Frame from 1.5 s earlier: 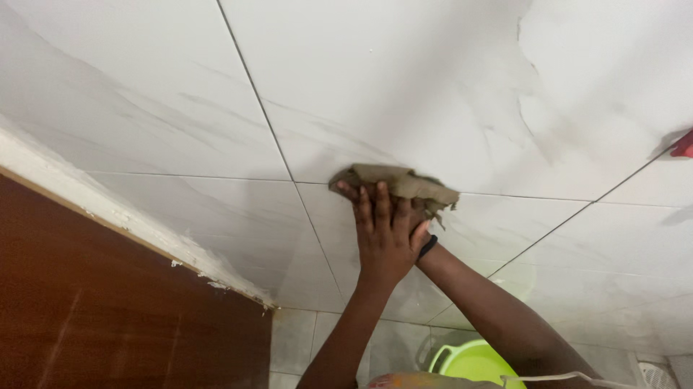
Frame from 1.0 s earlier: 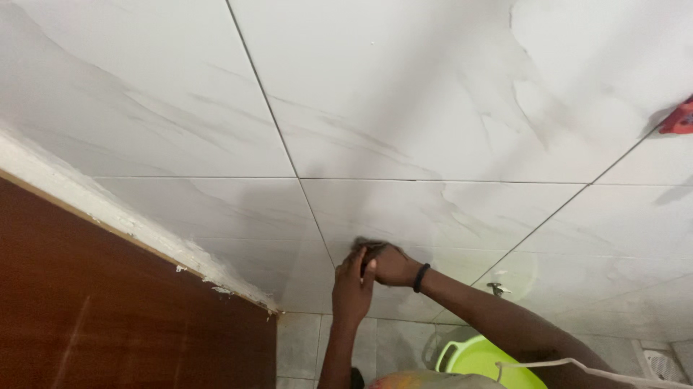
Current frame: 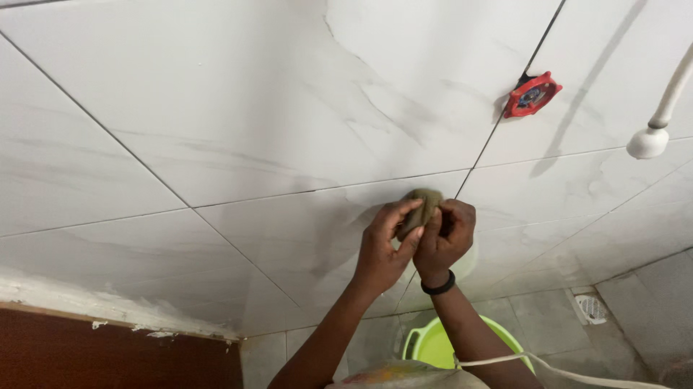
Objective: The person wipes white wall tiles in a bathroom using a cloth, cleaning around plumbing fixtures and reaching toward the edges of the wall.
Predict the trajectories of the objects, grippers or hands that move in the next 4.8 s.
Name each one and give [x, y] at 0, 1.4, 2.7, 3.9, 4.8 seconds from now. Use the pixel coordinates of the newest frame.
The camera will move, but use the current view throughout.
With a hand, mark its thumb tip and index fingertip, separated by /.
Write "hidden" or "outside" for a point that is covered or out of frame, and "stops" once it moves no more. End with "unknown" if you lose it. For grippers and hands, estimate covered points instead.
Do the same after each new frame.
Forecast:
olive green cleaning cloth: [420, 211] [550, 183] [474, 203] [387, 270] [465, 223]
left hand: [417, 228]/[414, 200] [440, 216]/[438, 190] [465, 244]/[453, 212] [385, 269]/[385, 261] [441, 239]/[434, 232]
right hand: [433, 207]/[439, 200] [537, 184]/[570, 171] [431, 220]/[455, 203] [398, 272]/[398, 255] [478, 217]/[489, 220]

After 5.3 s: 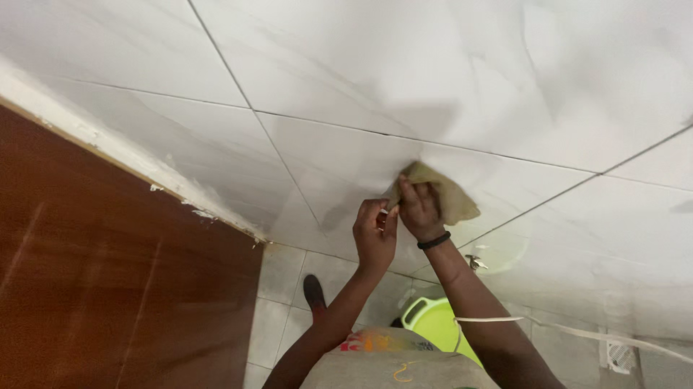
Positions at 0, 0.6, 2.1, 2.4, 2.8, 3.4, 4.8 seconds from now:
olive green cleaning cloth: [435, 194] [419, 195] [464, 181] [532, 194] [510, 197] [462, 3] [596, 128]
left hand: [395, 207]/[387, 202] [427, 239]/[426, 207] [492, 230]/[485, 182] [543, 244]/[569, 205] [518, 229]/[542, 199] [489, 88]/[484, 1] [593, 193]/[643, 145]
right hand: [400, 191]/[402, 178] [389, 208]/[388, 183] unknown

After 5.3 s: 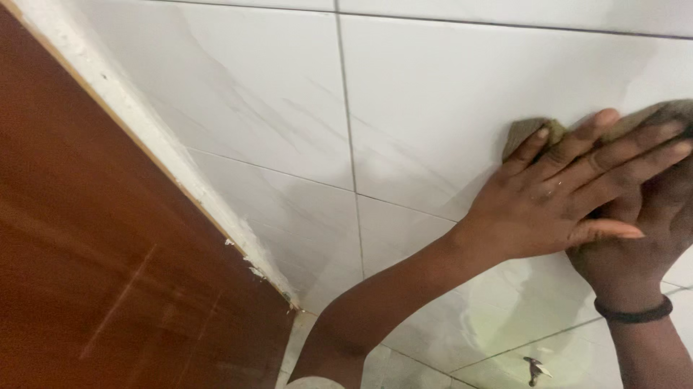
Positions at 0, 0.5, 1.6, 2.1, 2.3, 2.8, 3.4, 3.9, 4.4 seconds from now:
olive green cleaning cloth: [612, 135] [376, 53] [378, 180] [362, 149] [294, 133] [244, 141] [292, 219] [390, 183] [476, 250]
left hand: [651, 241]/[671, 157] [393, 129]/[390, 57] [385, 213]/[368, 167] [375, 189]/[355, 133] [307, 162]/[271, 123] [241, 153]/[221, 143] [290, 226]/[288, 222] [403, 224]/[373, 176] [467, 288]/[483, 258]
right hand: [574, 187]/[635, 141] [355, 105]/[353, 54] [371, 195]/[391, 168] [363, 173]/[366, 150] [303, 165]/[287, 135] [250, 184]/[234, 155] [312, 241]/[297, 230] [370, 204]/[373, 177] [475, 270]/[478, 258]

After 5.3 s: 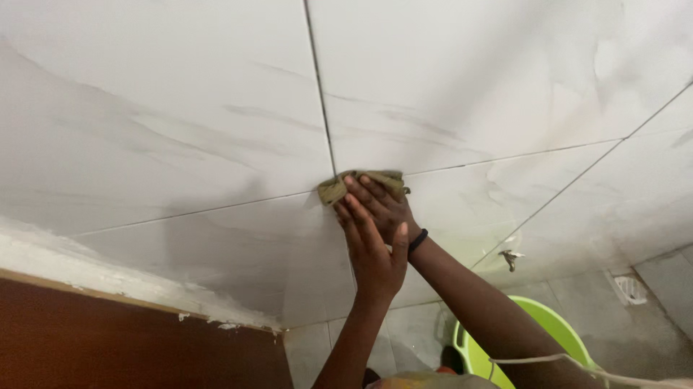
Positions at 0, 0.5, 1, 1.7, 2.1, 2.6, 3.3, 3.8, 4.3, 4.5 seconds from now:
olive green cleaning cloth: [363, 186] [514, 149] [621, 135] [505, 167] [348, 242] [355, 215] [259, 193] [110, 225] [236, 249] [312, 236]
left hand: [404, 229]/[350, 200] [544, 208]/[506, 158] [621, 189]/[625, 138] [500, 187]/[529, 167] [443, 230]/[423, 197] [369, 261]/[332, 246] [338, 238]/[277, 203] [214, 252]/[129, 216] [262, 262]/[243, 235] [322, 254]/[325, 245]
right hand: [349, 211]/[344, 191] [466, 184]/[503, 153] [562, 165]/[599, 149] [454, 186]/[499, 168] [367, 247]/[344, 242] [378, 222]/[366, 220] [287, 194]/[286, 192] [179, 226]/[138, 219] [247, 252]/[239, 246] [311, 253]/[306, 248]

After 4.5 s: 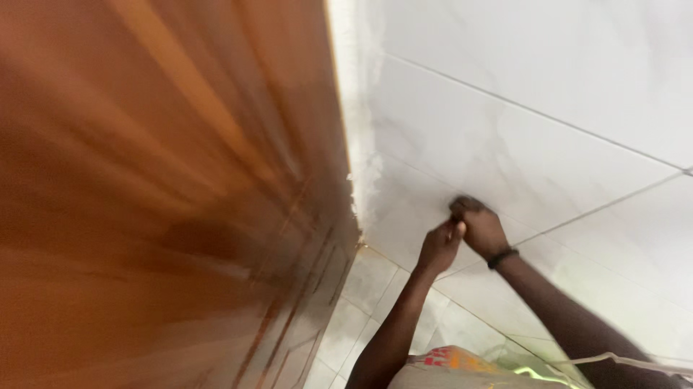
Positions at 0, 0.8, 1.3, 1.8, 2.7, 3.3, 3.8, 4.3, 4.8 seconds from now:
olive green cleaning cloth: [463, 206] [506, 241] [491, 239] [475, 262] [485, 154] [486, 159] [412, 161] [529, 206] [569, 214]
left hand: [466, 227]/[460, 223] [481, 214]/[497, 226] [480, 232]/[473, 230] [437, 222]/[455, 239] [525, 143]/[461, 124] [513, 173]/[516, 149] [462, 183]/[441, 162] [543, 235]/[536, 215] [597, 234]/[574, 200]
right hand: [453, 219]/[450, 212] [492, 260]/[522, 221] [534, 217]/[520, 228] [492, 250]/[488, 257] [506, 223]/[519, 205] [461, 196]/[470, 168] [400, 195]/[392, 174] [522, 236]/[514, 211] [528, 247]/[537, 222]

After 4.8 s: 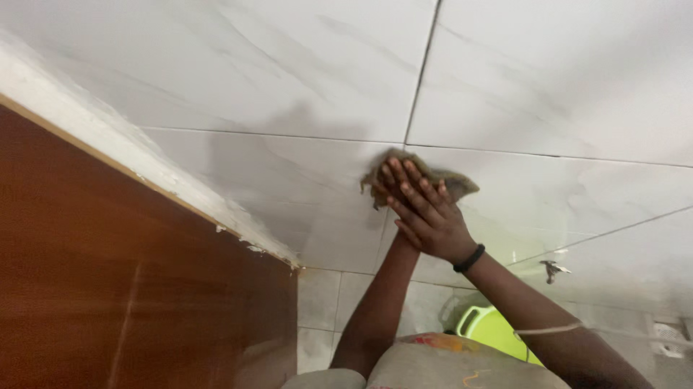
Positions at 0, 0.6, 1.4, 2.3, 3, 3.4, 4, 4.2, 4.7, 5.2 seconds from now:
olive green cleaning cloth: [417, 179] [565, 190] [559, 220] [411, 167] [546, 203] [530, 221] [546, 236] [647, 244] outside outside
left hand: [449, 184]/[414, 167] [570, 187]/[598, 184] [545, 246]/[572, 233] [445, 177]/[408, 152] [573, 213]/[589, 200] [528, 238]/[550, 230] [542, 240]/[536, 222] [623, 237]/[628, 216] [674, 228]/outside [654, 211]/[673, 211]
right hand: [399, 221]/[392, 200] [558, 224]/[562, 205] [554, 232]/[568, 229] [386, 211]/[396, 174] [531, 238]/[552, 213] [522, 250]/[571, 225] [559, 255]/[558, 234] [664, 237]/[671, 234] outside [684, 206]/outside

